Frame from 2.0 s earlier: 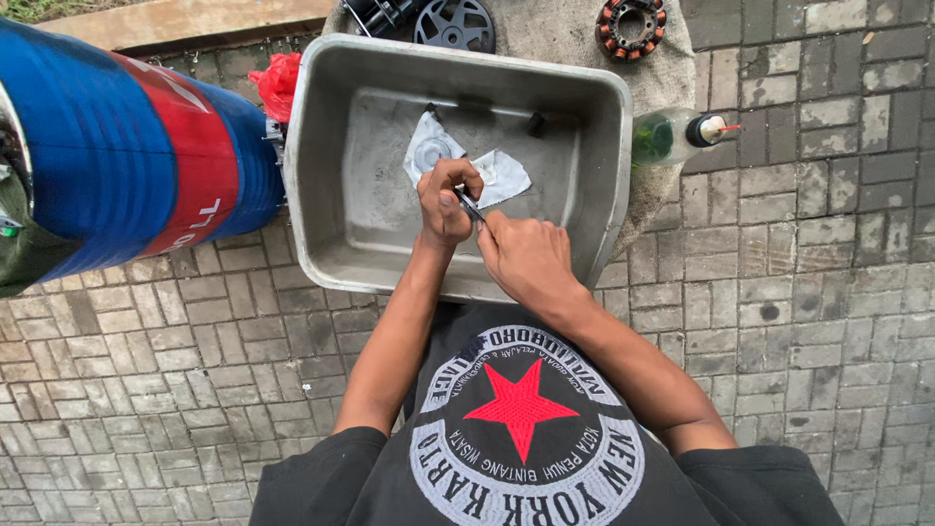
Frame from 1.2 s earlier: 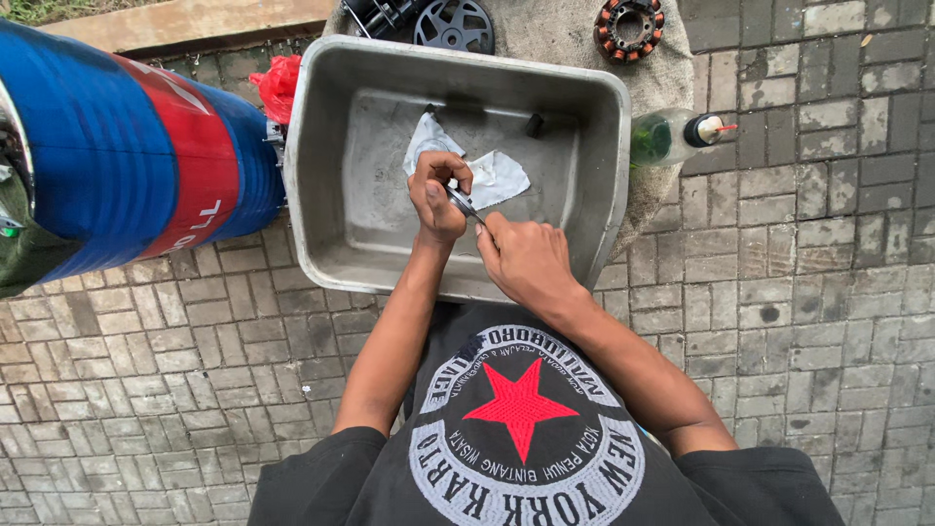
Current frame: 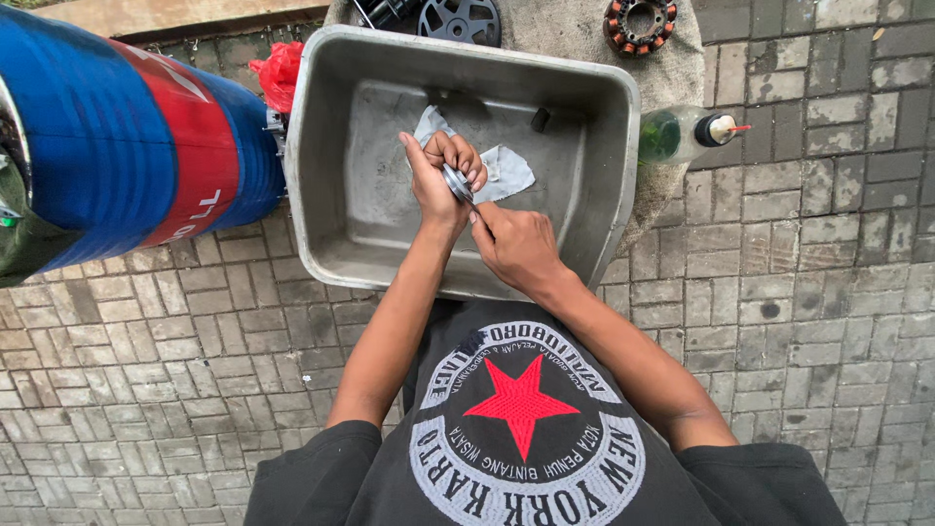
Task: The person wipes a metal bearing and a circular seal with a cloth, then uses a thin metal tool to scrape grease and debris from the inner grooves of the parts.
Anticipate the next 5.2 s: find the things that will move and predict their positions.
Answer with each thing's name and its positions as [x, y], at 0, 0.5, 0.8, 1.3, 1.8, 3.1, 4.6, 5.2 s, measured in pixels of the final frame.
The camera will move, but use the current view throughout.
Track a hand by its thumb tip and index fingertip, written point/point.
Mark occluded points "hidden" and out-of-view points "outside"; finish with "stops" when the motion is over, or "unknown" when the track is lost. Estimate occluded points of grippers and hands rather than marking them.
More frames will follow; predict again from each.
round metal seal: [457, 183] [455, 180] [459, 180] [450, 167] [424, 165] [436, 173] [413, 165] [412, 170]
thin dark metal blade: [476, 210] [477, 208] [475, 206] [495, 202] [518, 221] hidden [510, 228] [510, 228]
white cloth: [489, 167] [489, 167] [489, 167] [489, 167] [489, 167] [465, 174] [423, 157] [424, 167]
left hand: [401, 134]/[451, 164] [402, 132]/[448, 159] [408, 130]/[454, 162] [419, 123]/[450, 149] [414, 140]/[421, 146] [410, 161]/[425, 161] [394, 161]/[408, 160] [392, 165]/[408, 164]
right hand: [476, 216]/[485, 229] [479, 215]/[489, 229] [477, 214]/[488, 227] [495, 208]/[505, 221] [528, 226]/[530, 231] [456, 200]/[464, 201] [416, 170]/[416, 173] [424, 183]/[425, 187]

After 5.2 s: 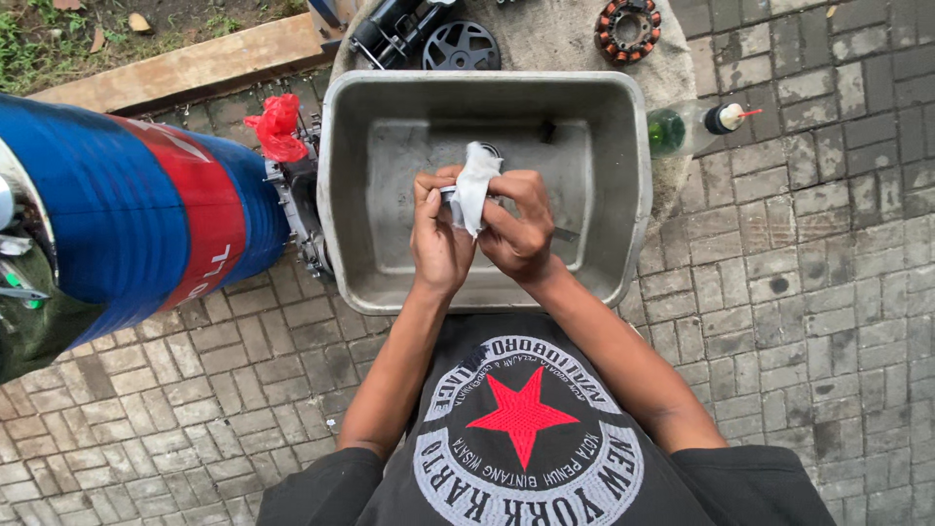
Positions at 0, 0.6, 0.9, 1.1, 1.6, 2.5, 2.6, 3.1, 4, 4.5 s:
round metal seal: [454, 193] [442, 206] [444, 205] [455, 206] [451, 209] [458, 215] [459, 215] stops
thin dark metal blade: [564, 234] [543, 229] [537, 227] [534, 226] [533, 217] [499, 246] [499, 244] stops
white cloth: [473, 187] [497, 206] [515, 163] stops
left hand: [437, 191]/[450, 188] [417, 195]/[432, 192] [421, 189]/[439, 187] [433, 190]/[450, 188] [427, 190]/[443, 190] [419, 197]/[456, 198] [422, 196]/[459, 203] [421, 198]/[490, 211] [423, 205]/[450, 204] [425, 200]/[447, 202]
right hand: [473, 202]/[474, 206] [504, 188]/[513, 195] [532, 230]/[542, 201] [546, 229]/[548, 222] [530, 222]/[537, 218] [493, 246]/[496, 249] [494, 243]/[498, 248] [498, 240]/[500, 243] [496, 238]/[498, 247] [491, 231]/[493, 245]

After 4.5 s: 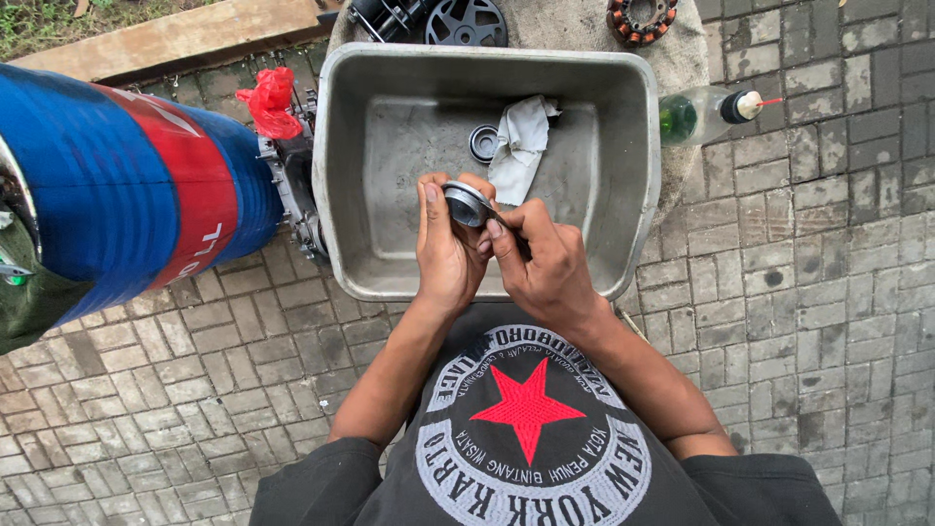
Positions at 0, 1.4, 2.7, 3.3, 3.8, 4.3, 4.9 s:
right hand: [494, 219]/[496, 234] [497, 218]/[503, 235] [503, 221]/[510, 234] [494, 228]/[504, 247] [507, 219]/[513, 234] [504, 231]/[511, 251] [502, 229]/[507, 242]

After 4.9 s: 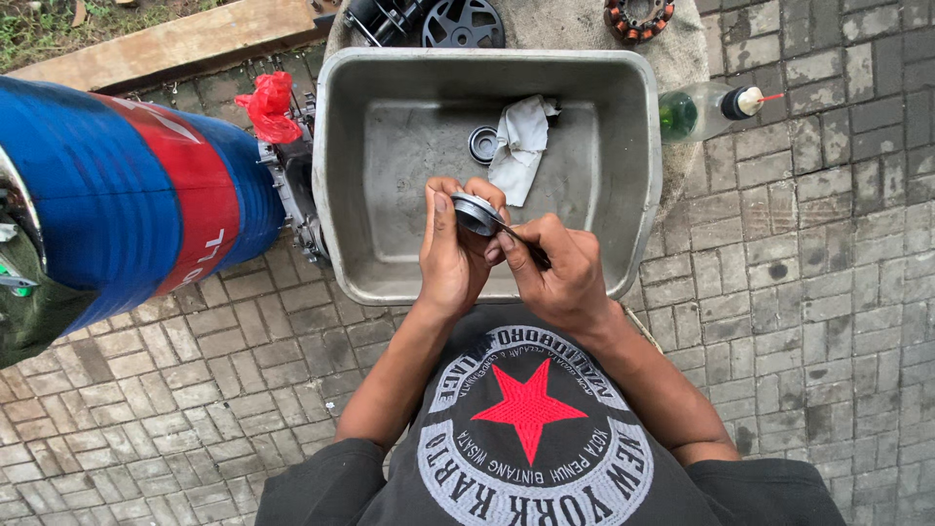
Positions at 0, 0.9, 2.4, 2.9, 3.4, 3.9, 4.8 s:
thin dark metal blade: [522, 241] [524, 239] [517, 232] [522, 235] [530, 244] [546, 215] [538, 223]
left hand: [437, 192]/[459, 194] [441, 191]/[462, 193] [436, 190]/[458, 192] [492, 216]/[464, 192] [483, 224]/[462, 189] [470, 206]/[464, 193] [488, 206]/[477, 193]
right hand: [502, 233]/[508, 246] [503, 229]/[511, 244] [500, 230]/[507, 249] [504, 235]/[513, 252] [514, 243]/[522, 250] [519, 215]/[528, 220] [507, 228]/[523, 237]

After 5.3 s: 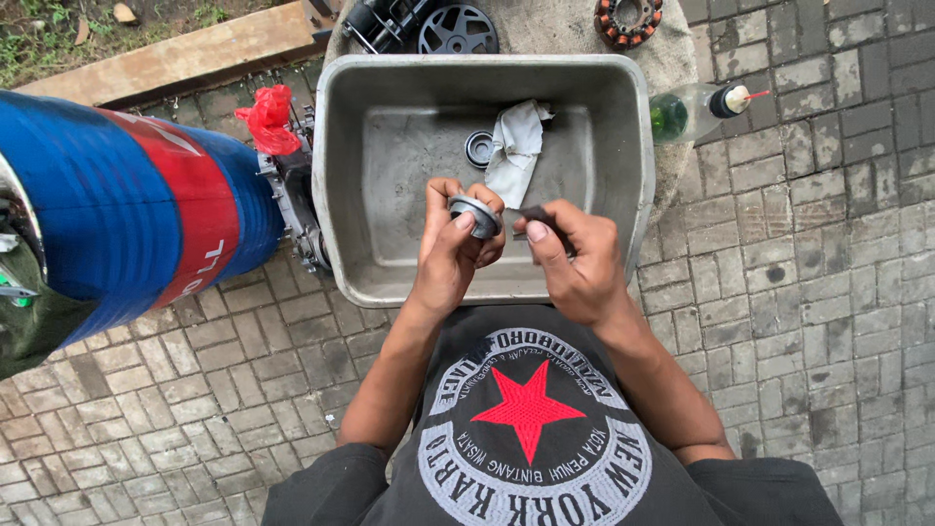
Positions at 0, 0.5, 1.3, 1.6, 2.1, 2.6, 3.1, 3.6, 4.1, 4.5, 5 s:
round metal seal: [475, 216] [474, 214] [466, 206] [465, 203] [461, 200] [463, 199] [462, 195] [452, 192] [457, 203] [462, 210] [460, 210]
thin dark metal blade: [539, 219] [516, 241] [512, 239] [513, 236] [511, 236] [512, 236] [506, 233] [508, 234] [511, 243] [504, 245] [500, 243]
left hand: [469, 209]/[461, 197] [462, 214]/[460, 194] [451, 203]/[451, 187] [447, 199]/[452, 187] [441, 195]/[450, 181] [438, 195]/[450, 182] [436, 184]/[461, 185] [443, 191]/[465, 175] [454, 201]/[446, 171] [459, 205]/[454, 178] [457, 206]/[450, 179]
right hand: [536, 219]/[519, 232] [503, 236]/[496, 248] [503, 234]/[507, 250] [504, 229]/[505, 244] [503, 231]/[501, 242] [506, 229]/[501, 239] [499, 231]/[499, 243] [500, 234]/[496, 246] [506, 245]/[498, 253] [497, 244]/[494, 253] [495, 244]/[497, 258]

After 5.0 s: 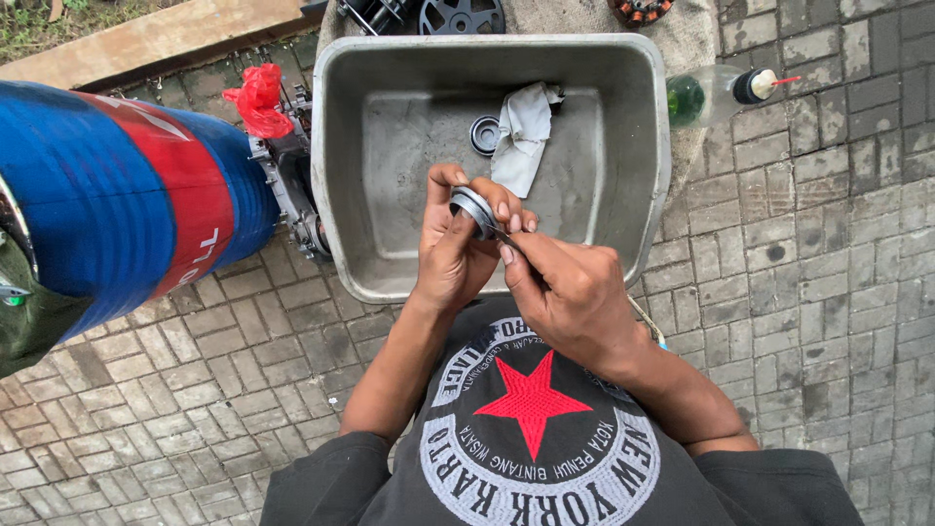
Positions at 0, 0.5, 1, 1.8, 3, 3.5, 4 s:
thin dark metal blade: [514, 247] [512, 248] [513, 244] [508, 242] [507, 233] [503, 230] [499, 230]
left hand: [469, 208]/[460, 179] [463, 199]/[455, 170] [465, 196]/[459, 167] [463, 192]/[454, 164] stops
right hand: [510, 248]/[511, 262] [507, 247]/[514, 269] [511, 245]/[514, 265] [504, 241]/[506, 257] [499, 228]/[503, 245] stops

